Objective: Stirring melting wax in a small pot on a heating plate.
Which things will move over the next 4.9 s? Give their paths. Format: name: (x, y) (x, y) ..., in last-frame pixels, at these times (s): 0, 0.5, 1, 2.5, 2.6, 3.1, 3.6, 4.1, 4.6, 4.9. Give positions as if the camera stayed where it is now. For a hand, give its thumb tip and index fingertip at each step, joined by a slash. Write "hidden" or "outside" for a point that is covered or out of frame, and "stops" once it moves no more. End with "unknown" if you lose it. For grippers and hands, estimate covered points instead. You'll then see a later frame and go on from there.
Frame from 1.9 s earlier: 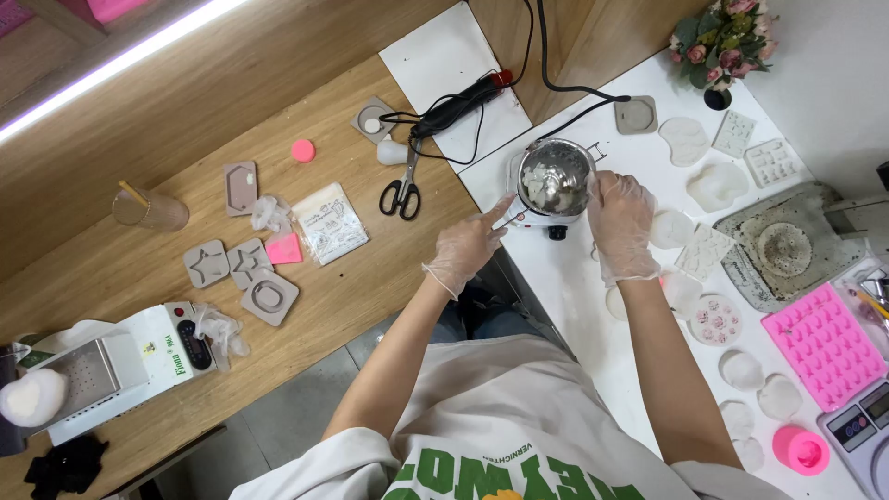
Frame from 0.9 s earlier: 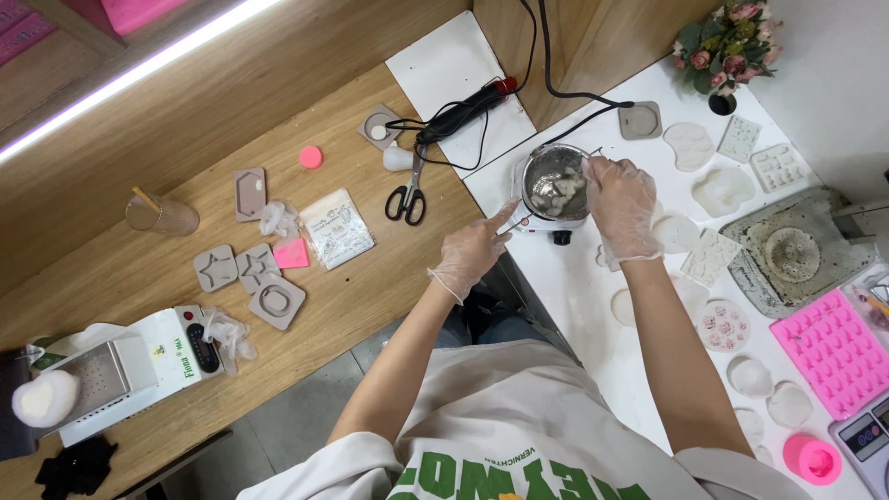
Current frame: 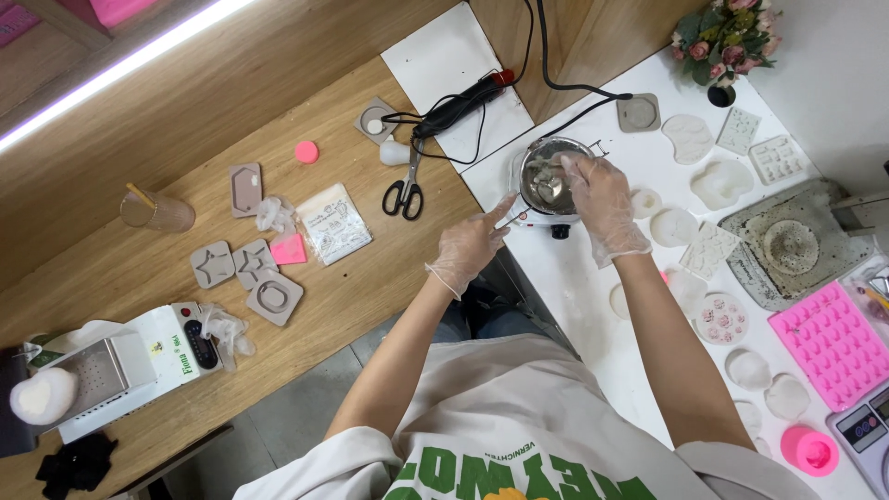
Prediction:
gold metal spoon: (558, 172) (564, 184) (576, 191) (567, 190) (566, 189) (560, 194) (567, 175) (558, 175) (567, 172) (565, 174)
right hand: (559, 161)/(565, 170) (578, 173)/(581, 182) (589, 177)/(593, 183) (568, 188)/(577, 198) (569, 190)/(575, 198) (568, 197)/(573, 198) (580, 163)/(581, 175) (569, 170)/(572, 180) (586, 160)/(580, 169) (583, 162)/(578, 171)

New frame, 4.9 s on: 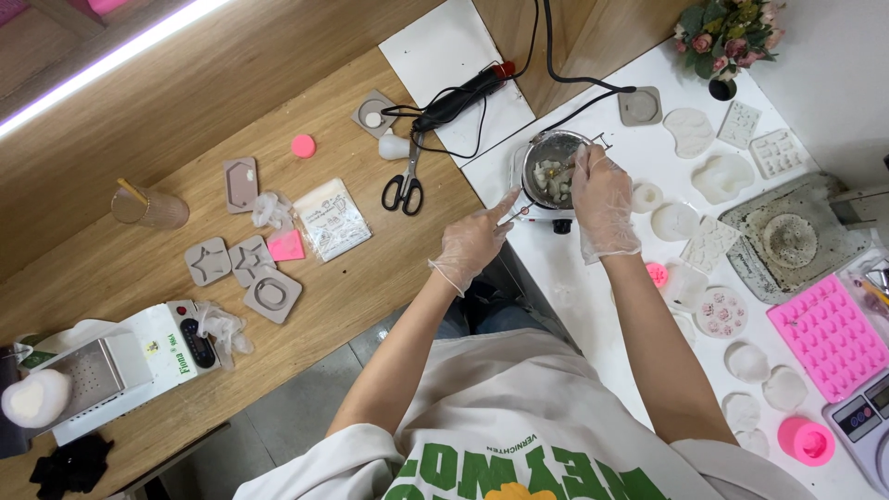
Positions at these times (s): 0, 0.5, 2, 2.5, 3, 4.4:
right hand: (585, 154)/(580, 163) (573, 159)/(578, 169) (580, 179)/(575, 179) (583, 176)/(579, 175) (577, 178)/(572, 175) (585, 180)/(584, 182)

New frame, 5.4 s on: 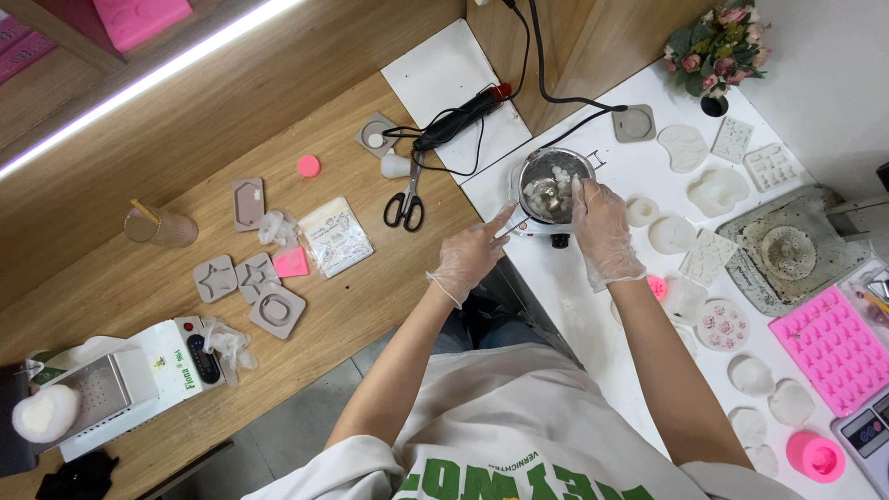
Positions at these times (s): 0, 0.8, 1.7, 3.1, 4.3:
right hand: (574, 186)/(577, 196) (579, 196)/(580, 187) (570, 209)/(569, 194) (575, 199)/(573, 191) (572, 183)/(575, 187)

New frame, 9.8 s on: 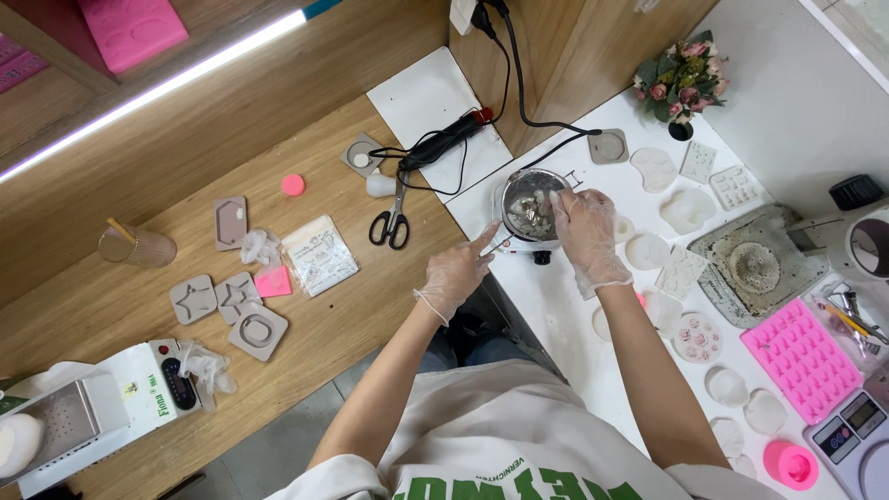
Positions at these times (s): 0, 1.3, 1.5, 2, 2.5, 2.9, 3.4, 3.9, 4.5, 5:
gold metal spoon: (542, 210) (544, 206) (545, 204) (544, 206) (548, 210) (549, 213) (559, 201) (553, 202) (561, 212) (561, 212)
left hand: (492, 260)/(497, 224) (492, 259)/(496, 225) (488, 264)/(496, 226) (490, 260)/(494, 223) (490, 260)/(495, 224) (490, 259)/(496, 223) (489, 258)/(494, 222) (488, 255)/(483, 218) (480, 251)/(469, 217) (545, 214)/(555, 185)
right hand: (550, 199)/(557, 201) (554, 191)/(563, 194) (555, 191)/(565, 197) (555, 189)/(560, 196) (579, 188)/(562, 203) (575, 192)/(558, 203) (576, 195)/(574, 205) (567, 191)/(560, 193) (587, 210)/(607, 181) (633, 242)/(568, 207)

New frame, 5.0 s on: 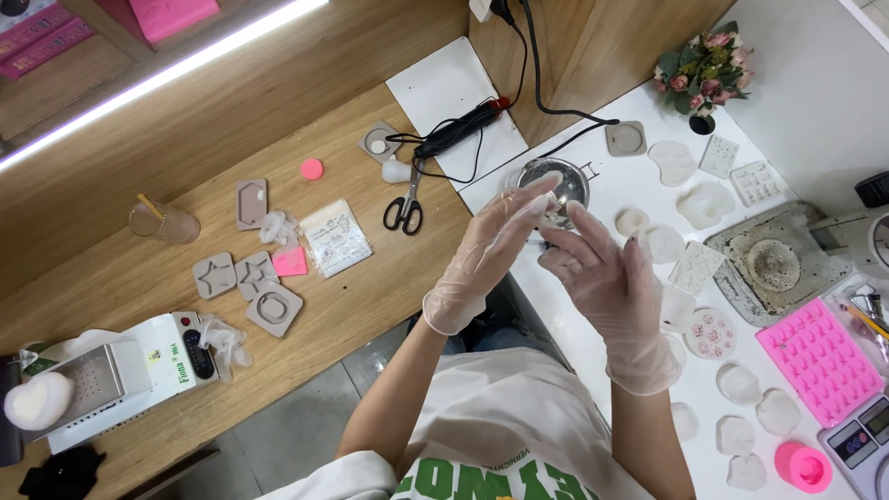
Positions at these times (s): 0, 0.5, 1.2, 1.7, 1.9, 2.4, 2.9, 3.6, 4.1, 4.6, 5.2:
left hand: (553, 207)/(564, 179) (550, 210)/(549, 207) (547, 225)/(539, 222) (527, 202)/(526, 204) (525, 197)/(531, 218) (539, 213)/(534, 217) (529, 214)/(524, 219) (540, 246)/(535, 259) (527, 237)/(523, 254) (542, 250)/(535, 261) (528, 241)/(525, 249)
right hand: (642, 240)/(577, 203) (617, 239)/(547, 216) (615, 239)/(550, 217) (608, 240)/(549, 215) (537, 261)/(547, 208) (535, 257)/(539, 214) (535, 265)/(533, 221) (540, 252)/(538, 205) (537, 260)/(532, 222) (541, 260)/(533, 225) (550, 256)/(556, 210)

